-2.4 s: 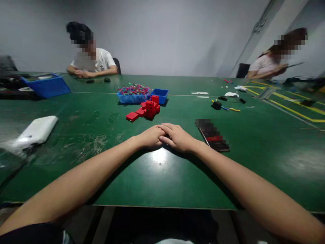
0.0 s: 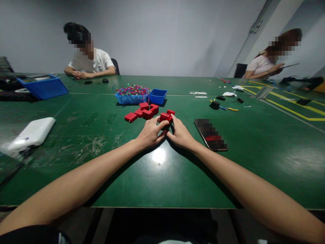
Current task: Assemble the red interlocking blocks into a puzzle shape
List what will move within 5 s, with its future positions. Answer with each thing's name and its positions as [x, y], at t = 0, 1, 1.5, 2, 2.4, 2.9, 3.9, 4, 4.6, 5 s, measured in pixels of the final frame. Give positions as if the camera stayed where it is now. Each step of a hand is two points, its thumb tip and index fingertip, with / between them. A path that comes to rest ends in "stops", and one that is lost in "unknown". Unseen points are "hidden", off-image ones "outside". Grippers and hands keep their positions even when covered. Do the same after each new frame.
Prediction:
red U-shaped block with holes: [167, 117] [171, 124] [169, 125] stops
left hand: [166, 132]/[169, 124] [163, 133]/[170, 130] [166, 125]/[164, 130] [164, 126]/[165, 126] [165, 125]/[164, 126] [164, 123]/[164, 128] stops
right hand: [167, 132]/[169, 114] [170, 122]/[168, 119] [167, 122]/[164, 119] stops

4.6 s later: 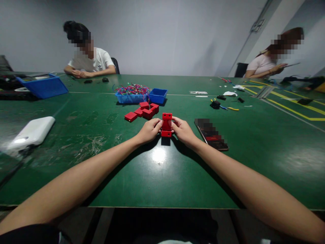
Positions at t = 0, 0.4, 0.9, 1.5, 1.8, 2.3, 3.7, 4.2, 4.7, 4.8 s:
red U-shaped block with holes: [167, 125] [167, 125] [168, 125] [168, 125] [167, 125] [170, 120] [166, 118] stops
left hand: [163, 122]/[163, 127] [163, 122]/[163, 128] [163, 122]/[164, 127] [165, 122]/[164, 127] [165, 122]/[165, 127] [171, 128]/[169, 123] [165, 127]/[158, 112] [166, 127]/[161, 114] [165, 124]/[159, 112] [164, 123]/[159, 111]
right hand: [166, 122]/[163, 118] [166, 122]/[164, 119] [167, 122]/[164, 118] [167, 123]/[164, 119] [167, 124]/[164, 119] [169, 122]/[172, 117] [167, 124]/[170, 117] [166, 127]/[168, 119] [166, 122]/[165, 118] [166, 123]/[165, 119]

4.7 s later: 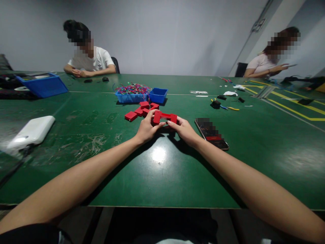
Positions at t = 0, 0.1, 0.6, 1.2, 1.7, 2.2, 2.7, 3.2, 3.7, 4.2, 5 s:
left hand: [165, 123]/[159, 112] [165, 122]/[159, 111] [169, 128]/[161, 108] [172, 135]/[170, 116] [165, 121]/[162, 114] [163, 126]/[161, 118] [166, 126]/[160, 116] [161, 123]/[159, 117] [159, 127]/[162, 117] [160, 129]/[164, 119] [155, 122]/[157, 110]
right hand: [166, 122]/[165, 118] [166, 123]/[165, 118] [167, 127]/[166, 116] [164, 131]/[164, 123] [167, 124]/[171, 119] [170, 128]/[170, 119] [169, 129]/[168, 119] [165, 123]/[169, 115] [161, 130]/[163, 113] [160, 132]/[159, 115] [163, 130]/[165, 117]

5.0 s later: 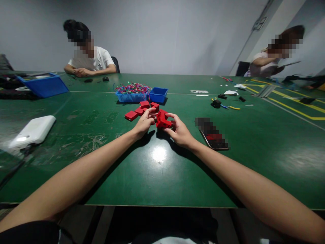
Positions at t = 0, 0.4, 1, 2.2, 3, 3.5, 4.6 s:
red U-shaped block with holes: [163, 121] [161, 119] [165, 119] [164, 121] [167, 123] stops
left hand: [155, 122]/[157, 110] [163, 123]/[159, 109] [167, 126]/[161, 112] [164, 121]/[160, 113] [168, 127]/[165, 121] [169, 137]/[171, 127] [166, 125]/[167, 126]
right hand: [163, 129]/[165, 116] [166, 132]/[167, 118] [170, 127]/[171, 118] [170, 131]/[166, 120] [170, 124]/[171, 117] [172, 120]/[172, 115] [167, 120]/[171, 117]

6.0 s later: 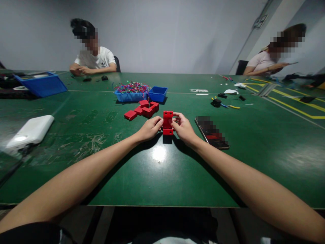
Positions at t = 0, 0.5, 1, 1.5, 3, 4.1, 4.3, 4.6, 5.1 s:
left hand: [165, 120]/[164, 126] [165, 120]/[164, 125] [167, 122]/[167, 124] [172, 136]/[170, 120] [167, 125]/[165, 114] [172, 135]/[171, 121] [173, 139]/[171, 126] [173, 139]/[169, 126] [145, 111]/[142, 104]
right hand: [167, 119]/[170, 115] [166, 121]/[170, 115] [168, 120]/[172, 112] [169, 118]/[175, 117] [167, 118]/[168, 117] [172, 114]/[170, 114] [169, 116]/[170, 112] [169, 122]/[171, 112] [168, 121]/[169, 115]

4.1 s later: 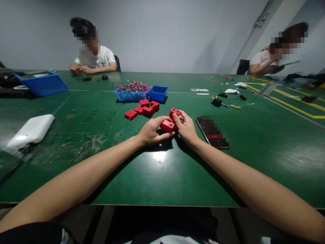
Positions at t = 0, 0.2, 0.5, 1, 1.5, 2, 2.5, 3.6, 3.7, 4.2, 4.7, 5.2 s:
red U-shaped block with holes: [171, 121] [171, 122] [170, 123] [170, 124] [169, 124] [169, 124] [169, 124] [168, 125] [168, 125] [167, 125] stops
flat red interlocking block: [134, 113] [134, 113] [134, 113] [136, 111] [137, 110] hidden hidden [158, 123] [159, 124] [159, 125] [160, 127] [158, 130]
left hand: [173, 135]/[172, 121] [174, 138]/[172, 125] [174, 139]/[170, 126] [146, 110]/[143, 104] [145, 116]/[144, 108] [146, 116]/[144, 112] [149, 120]/[144, 117] [161, 125]/[162, 120] [161, 122]/[161, 119] [159, 117]/[157, 117] [164, 119]/[166, 114] [163, 120]/[160, 111]
right hand: [173, 114]/[171, 113] [170, 115]/[171, 112] [170, 121]/[172, 111] [169, 121]/[170, 115] [168, 122]/[168, 115] [167, 122]/[167, 116] [167, 122]/[167, 116] [167, 120]/[168, 114] [168, 120]/[168, 115] [167, 120]/[166, 116] [166, 121]/[166, 117] [166, 123]/[164, 118]

